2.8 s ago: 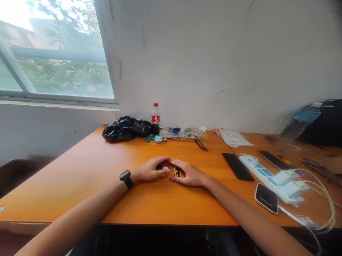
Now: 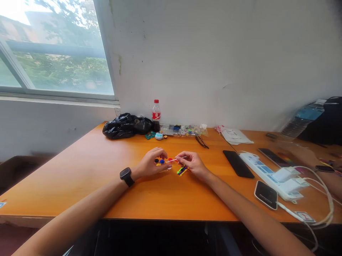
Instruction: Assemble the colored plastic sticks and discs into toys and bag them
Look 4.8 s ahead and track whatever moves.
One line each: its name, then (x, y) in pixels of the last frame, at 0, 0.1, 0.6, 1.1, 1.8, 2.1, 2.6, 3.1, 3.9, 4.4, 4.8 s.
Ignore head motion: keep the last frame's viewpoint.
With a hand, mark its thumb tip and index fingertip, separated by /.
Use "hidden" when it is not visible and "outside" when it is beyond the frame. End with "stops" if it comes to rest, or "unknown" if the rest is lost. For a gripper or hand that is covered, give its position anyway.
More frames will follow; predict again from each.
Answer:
white plastic stick: (173, 161) (172, 161) (171, 162) (170, 163) (168, 165) (168, 166) stops
left hand: (171, 165)/(166, 161) (171, 163)/(168, 162) (170, 164)/(170, 163) (169, 163)/(168, 165) (170, 167)/(168, 168) (171, 167)/(170, 168) (172, 167)/(169, 172) (171, 168)/(168, 172) (171, 168)/(167, 171) (166, 162)/(171, 160) (166, 162)/(169, 162)
right hand: (177, 159)/(176, 160) (176, 160)/(175, 162) (174, 162)/(173, 165) (175, 163)/(170, 163) (174, 167)/(168, 164) (174, 168)/(168, 164) (172, 169)/(172, 169) (172, 168)/(172, 169) (173, 164)/(172, 166) (175, 162)/(171, 162) (176, 160)/(173, 161)

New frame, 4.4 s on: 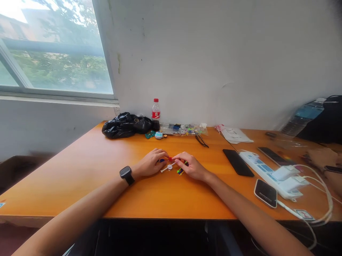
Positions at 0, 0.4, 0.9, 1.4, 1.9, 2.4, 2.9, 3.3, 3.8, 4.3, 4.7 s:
white plastic disc: (170, 167) (170, 167) (170, 167) (170, 167) (170, 167) (170, 167) (170, 166) (171, 158) stops
white plastic stick: (168, 167) (169, 167) (169, 167) (169, 167) (169, 167) (169, 167) (169, 166) (171, 156) stops
red plastic disc: (169, 159) (165, 157) (160, 154) (160, 154) (160, 154) (161, 153) (161, 154) (160, 149) (166, 156) (168, 160) (170, 161)
red plastic stick: hidden hidden (184, 163) (183, 156) (177, 157) (174, 165) (175, 168) (177, 162) (175, 160) (171, 162) (171, 162)
blue plastic disc: (161, 161) (162, 159) (156, 155) stops
blue plastic stick: hidden (184, 169) (184, 169) (188, 173) stops
yellow plastic stick: hidden (184, 170) (184, 170) (191, 174) stops
left hand: (167, 162)/(171, 160) (166, 161)/(169, 161) (160, 156)/(162, 156) (161, 156)/(163, 154) (161, 156)/(162, 154) (162, 156)/(162, 155) (162, 156)/(163, 155) (162, 152)/(162, 151) (170, 161)/(169, 157) (172, 163)/(175, 161) (172, 163)/(173, 159)
right hand: (176, 161)/(171, 161) (177, 159)/(173, 161) (188, 147)/(188, 158) (185, 158)/(187, 160) (181, 159)/(179, 159) (178, 165)/(177, 166) (179, 168)/(177, 170) (181, 162)/(179, 163) (183, 159)/(179, 160) (176, 165)/(171, 166) (176, 164)/(171, 165)

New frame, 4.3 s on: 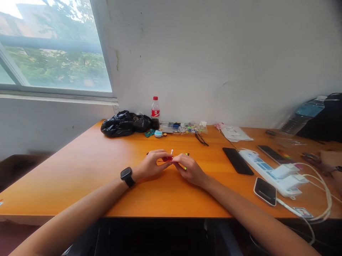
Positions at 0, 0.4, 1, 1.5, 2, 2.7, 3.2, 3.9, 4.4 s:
red plastic disc: (167, 159) (170, 160) (170, 160) (169, 160) (163, 160) (163, 148) (159, 145) (167, 150) (166, 148)
red plastic stick: (170, 161) (170, 161) (170, 161) (168, 161) (162, 161) (165, 148) (160, 146) (167, 150) (167, 148)
left hand: (171, 162)/(174, 159) (171, 162)/(173, 158) (170, 162)/(175, 159) (168, 161)/(173, 160) (168, 161)/(169, 161) (165, 148)/(167, 146) (162, 144)/(162, 142) (168, 150)/(168, 148) (167, 148)/(166, 148)
right hand: (175, 164)/(171, 165) (175, 163)/(171, 164) (175, 163)/(172, 163) (177, 162)/(175, 160) (180, 158)/(177, 153) (177, 162)/(174, 158) (174, 166)/(168, 159) (178, 154)/(176, 145) (185, 148)/(179, 157)

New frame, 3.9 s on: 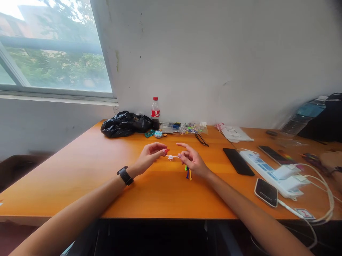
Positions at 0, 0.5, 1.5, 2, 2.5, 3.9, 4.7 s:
right hand: (178, 154)/(175, 145) (185, 148)/(178, 158) (195, 144)/(189, 163) (183, 149)/(178, 150) (175, 161)/(172, 151) (200, 139)/(195, 162) (174, 161)/(171, 155)

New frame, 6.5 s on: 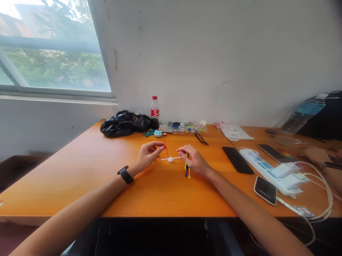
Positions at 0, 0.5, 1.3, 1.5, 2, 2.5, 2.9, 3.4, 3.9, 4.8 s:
red plastic disc: (165, 146) (165, 146) (165, 146) (165, 146) (166, 146) (166, 147) (165, 145) (161, 142) stops
red plastic stick: (166, 148) (166, 147) (166, 147) (166, 147) (168, 149) (167, 149) (166, 148) (163, 144) stops
left hand: (166, 148)/(164, 147) (165, 147)/(165, 147) (165, 147)/(164, 147) (165, 148)/(164, 147) (166, 148)/(166, 147) (166, 149)/(165, 148) (164, 147)/(164, 146) (161, 143)/(162, 142) (158, 140)/(158, 138) (158, 140)/(158, 141)
right hand: (179, 153)/(177, 154) (177, 156)/(176, 155) (175, 161)/(178, 163) (175, 160)/(177, 161) (196, 139)/(193, 165) (200, 138)/(191, 162) (199, 139)/(190, 162) (196, 139)/(186, 160) (192, 141)/(183, 159) (172, 167)/(169, 160)

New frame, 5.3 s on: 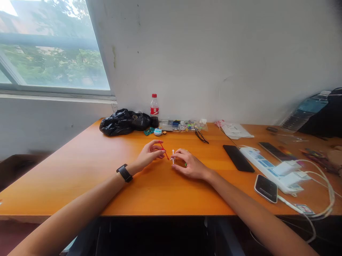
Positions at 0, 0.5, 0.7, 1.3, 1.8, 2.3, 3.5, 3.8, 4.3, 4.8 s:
red plastic disc: (163, 149) (165, 155) stops
blue plastic disc: hidden hidden hidden hidden (155, 152) (157, 151) (168, 163) stops
blue plastic stick: hidden hidden hidden hidden hidden hidden (187, 168) (187, 167) (186, 165) (183, 159)
left hand: (167, 151)/(164, 144) (169, 159)/(169, 156) (169, 161)/(172, 159) (161, 153)/(166, 152) (157, 155)/(161, 150) (159, 153)/(161, 151) (170, 167)/(173, 166) (169, 167)/(171, 166) (170, 168)/(171, 165) (161, 153)/(157, 156)
right hand: (173, 166)/(170, 159) (173, 166)/(170, 158) (173, 165)/(169, 157) (173, 169)/(168, 154) (171, 171)/(166, 155) (173, 167)/(174, 156) (193, 161)/(188, 164) (188, 164)/(187, 166) (189, 163)/(189, 165) (187, 158)/(189, 160)

